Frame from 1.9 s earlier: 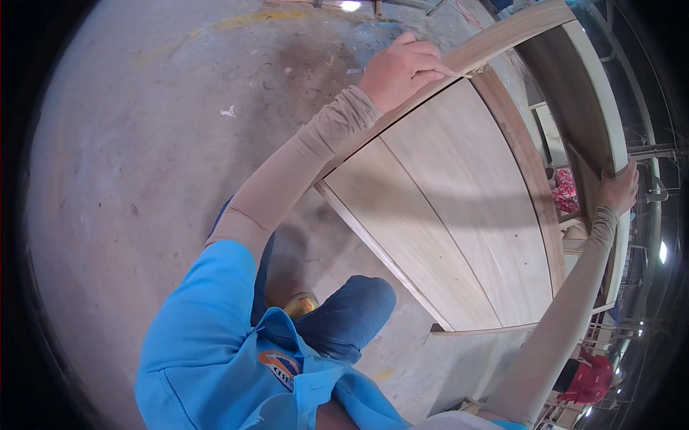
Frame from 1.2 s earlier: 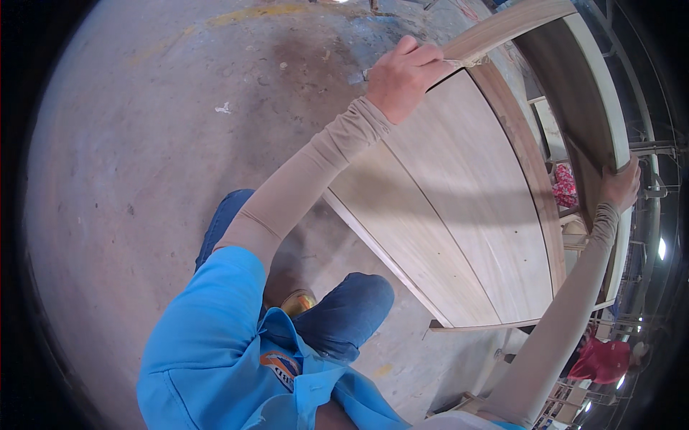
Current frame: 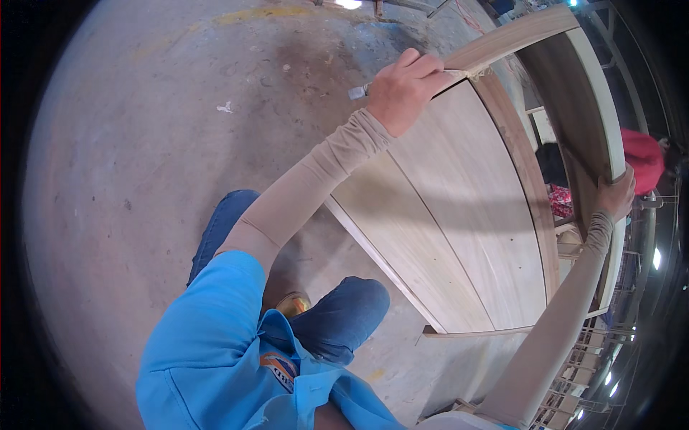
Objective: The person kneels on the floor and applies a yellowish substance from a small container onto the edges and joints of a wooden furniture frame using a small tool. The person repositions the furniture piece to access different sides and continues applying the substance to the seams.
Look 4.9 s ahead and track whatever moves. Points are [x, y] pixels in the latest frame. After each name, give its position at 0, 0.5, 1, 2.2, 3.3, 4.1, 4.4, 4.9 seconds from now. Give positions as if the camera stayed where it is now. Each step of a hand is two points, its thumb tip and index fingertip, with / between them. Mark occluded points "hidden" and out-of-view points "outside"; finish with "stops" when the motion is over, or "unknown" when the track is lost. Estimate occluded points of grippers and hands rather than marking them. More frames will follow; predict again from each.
thin metal putty spatula: [444, 73] [442, 69] [457, 76] [462, 54] [450, 66] [446, 59] [456, 79] [450, 74]
left hand: [437, 83]/[452, 77] [442, 78]/[448, 73] [451, 78]/[458, 72] [450, 57]/[458, 54] [445, 61]/[451, 60] [444, 64]/[450, 59] [444, 79]/[450, 75] [442, 78]/[447, 74]

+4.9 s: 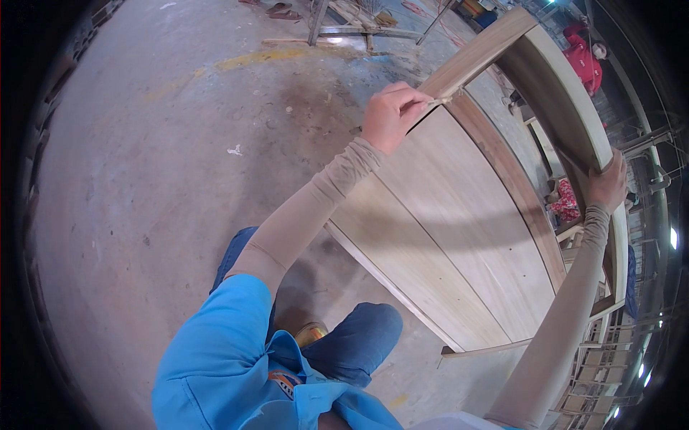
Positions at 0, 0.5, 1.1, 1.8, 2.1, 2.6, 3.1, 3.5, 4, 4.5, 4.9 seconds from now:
thin metal putty spatula: [428, 102] [427, 100] [441, 92] [440, 85] [434, 93] [440, 89] [363, 104] [356, 106] [369, 87] [367, 97] [351, 104]
left hand: [422, 107]/[426, 103] [424, 108]/[426, 102] [432, 97]/[437, 94] [431, 89]/[436, 85] [427, 97]/[433, 92] [435, 94]/[441, 89] [432, 101]/[438, 96] [422, 108]/[431, 103] [434, 92]/[438, 91] [432, 99]/[434, 99] [419, 106]/[424, 104]

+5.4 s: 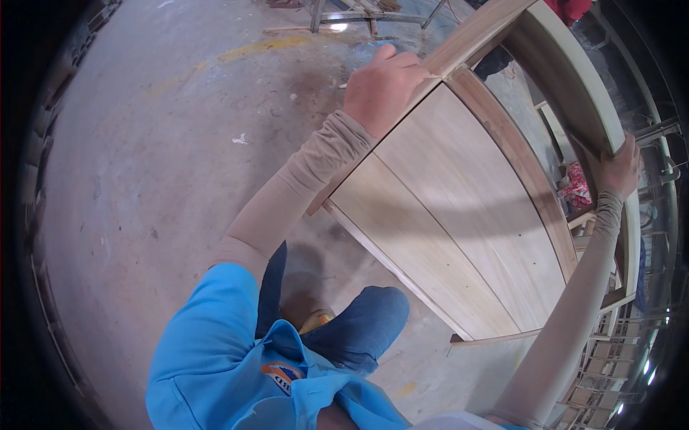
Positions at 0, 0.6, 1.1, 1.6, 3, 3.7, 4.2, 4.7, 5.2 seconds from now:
thin metal putty spatula: [428, 76] [430, 83] [438, 85] [443, 70] [516, 5] outside [518, 3] outside [507, 2]
wooden furniture frame with panel: [474, 193] [475, 194] [475, 193] [475, 194] [491, 175] [484, 178] stops
left hand: [417, 82]/[426, 78] [419, 90]/[426, 83] [429, 92]/[433, 85] [437, 79]/[441, 72] [515, 12]/[522, 4] [508, 5]/[512, 3] [514, 8]/[519, 8] [507, 0]/outside outside

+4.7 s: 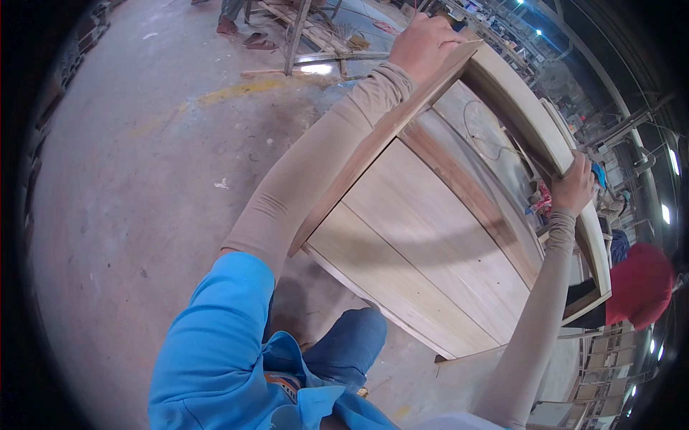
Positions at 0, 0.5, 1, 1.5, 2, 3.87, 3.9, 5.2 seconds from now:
thin metal putty spatula: [465, 42] [457, 50] [456, 39] [453, 55] [459, 51] [453, 57] [453, 61] [449, 50]
left hand: [457, 49]/[461, 46] [450, 49]/[454, 47] [448, 44]/[454, 41] [449, 60]/[456, 56] [451, 63]/[456, 60] [449, 63]/[455, 60] [449, 66]/[456, 62] [445, 57]/[447, 50]

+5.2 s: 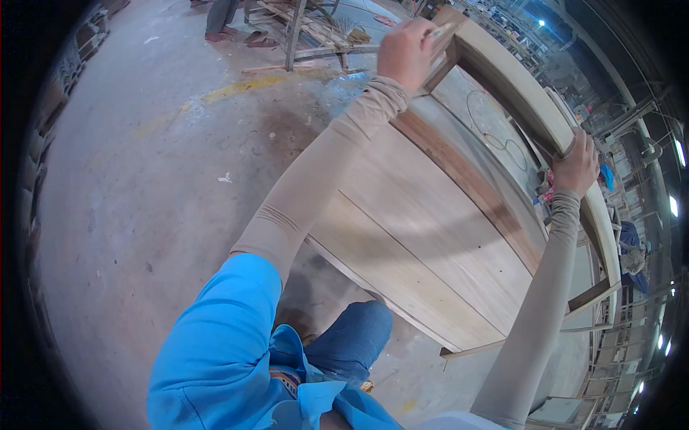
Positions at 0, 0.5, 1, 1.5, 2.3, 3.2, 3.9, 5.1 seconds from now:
thin metal putty spatula: [437, 31] [447, 29] [453, 42] [452, 30] [453, 30] [456, 22] hidden [464, 21]
left hand: [434, 39]/[435, 31] [444, 40]/[449, 32] [448, 53]/[453, 43] [449, 41]/[451, 33] [443, 44]/[442, 36] [449, 38]/[457, 34] [454, 35]/[460, 31] [452, 28]/[457, 27]

